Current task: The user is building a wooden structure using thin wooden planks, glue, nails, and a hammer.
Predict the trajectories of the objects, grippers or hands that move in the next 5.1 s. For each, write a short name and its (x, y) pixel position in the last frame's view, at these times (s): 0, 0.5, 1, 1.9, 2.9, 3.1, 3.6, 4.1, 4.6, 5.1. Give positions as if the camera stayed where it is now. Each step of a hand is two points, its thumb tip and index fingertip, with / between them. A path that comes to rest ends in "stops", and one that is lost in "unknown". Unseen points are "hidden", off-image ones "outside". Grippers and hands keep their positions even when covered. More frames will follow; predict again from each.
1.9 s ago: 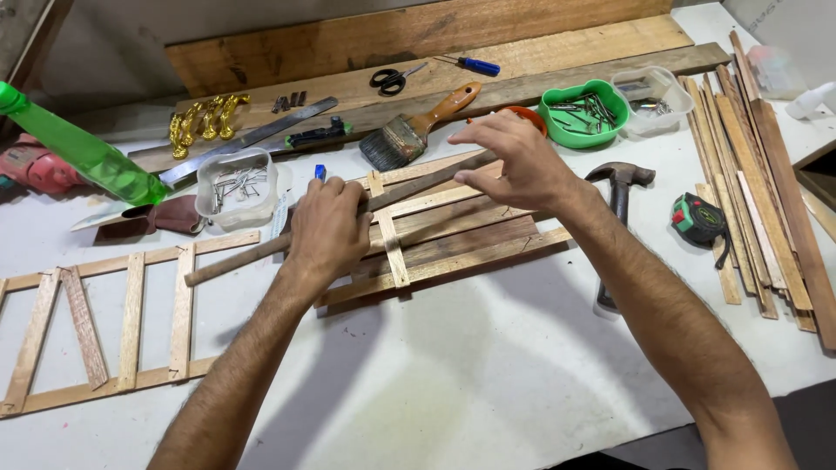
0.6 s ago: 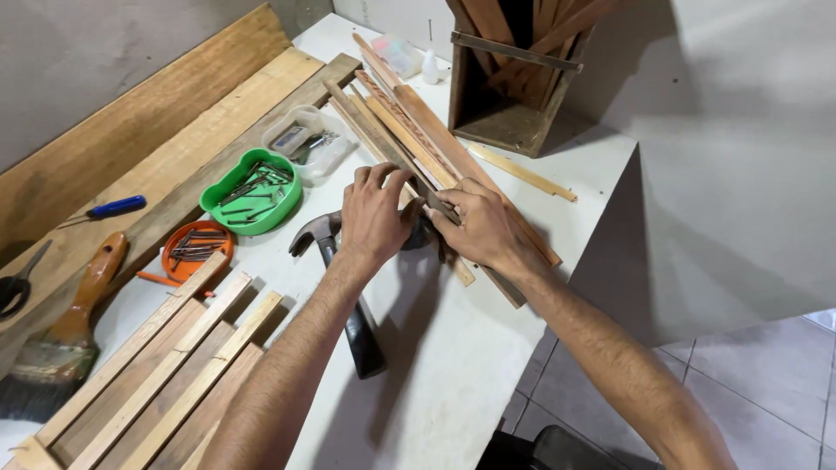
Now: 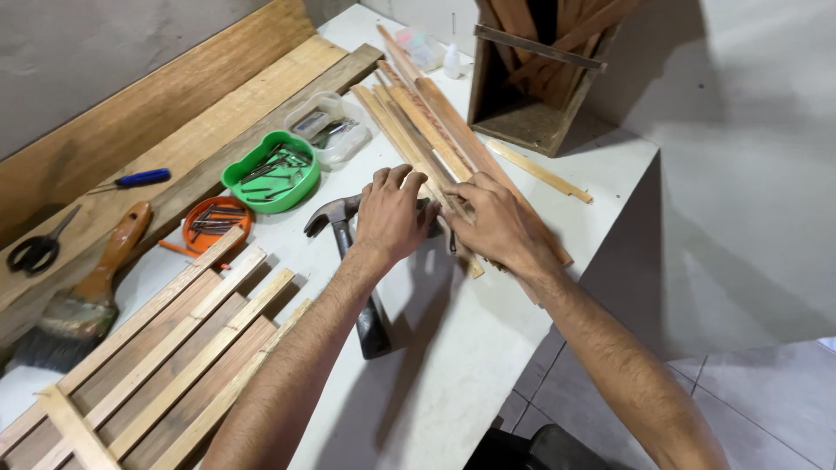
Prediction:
left hand: (433, 208)/(420, 177) (331, 260)/(313, 231) (224, 336)/(214, 325) (231, 336)/(227, 328) (236, 328)/(227, 325) (243, 309)/(228, 299) (379, 263)/(357, 260) (405, 259)/(378, 274) (328, 275)/(312, 280) outside
right hand: (444, 213)/(446, 186) (335, 257)/(331, 227) (246, 318)/(244, 298) (234, 308)/(243, 298) (243, 315)/(236, 296) (278, 304)/(265, 286) (399, 250)/(396, 232) (405, 238)/(404, 223) (334, 256)/(330, 235) (108, 420)/(96, 401)

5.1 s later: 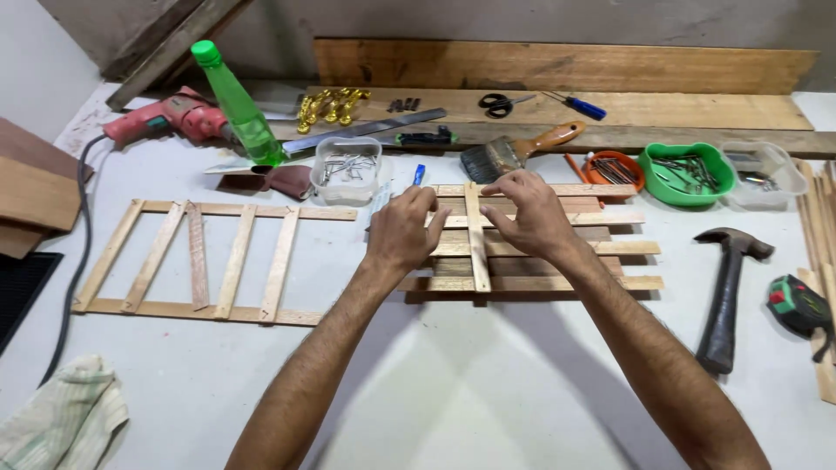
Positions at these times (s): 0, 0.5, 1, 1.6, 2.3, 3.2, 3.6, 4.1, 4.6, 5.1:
small piece of sandpaper: (381, 205) (374, 189) (410, 166) (428, 188) (472, 251) (464, 207) (469, 238) (468, 235) (462, 204) (479, 239)
left hand: (448, 212)/(431, 209) (353, 185)/(341, 180) (377, 179)/(373, 171) (416, 188)/(405, 181) (448, 276)/(471, 249) (446, 229)/(455, 215) (450, 264)/(463, 239) (457, 259)/(461, 242) (449, 228)/(456, 214) (467, 262)/(471, 247)
right hand: (484, 211)/(488, 195) (426, 185)/(426, 174) (436, 140)/(415, 147) (446, 178)/(433, 177) (493, 279)/(476, 250) (485, 230)/(471, 209) (493, 263)/(474, 238) (496, 267)/(476, 239) (480, 228)/(470, 206) (501, 267)/(490, 244)

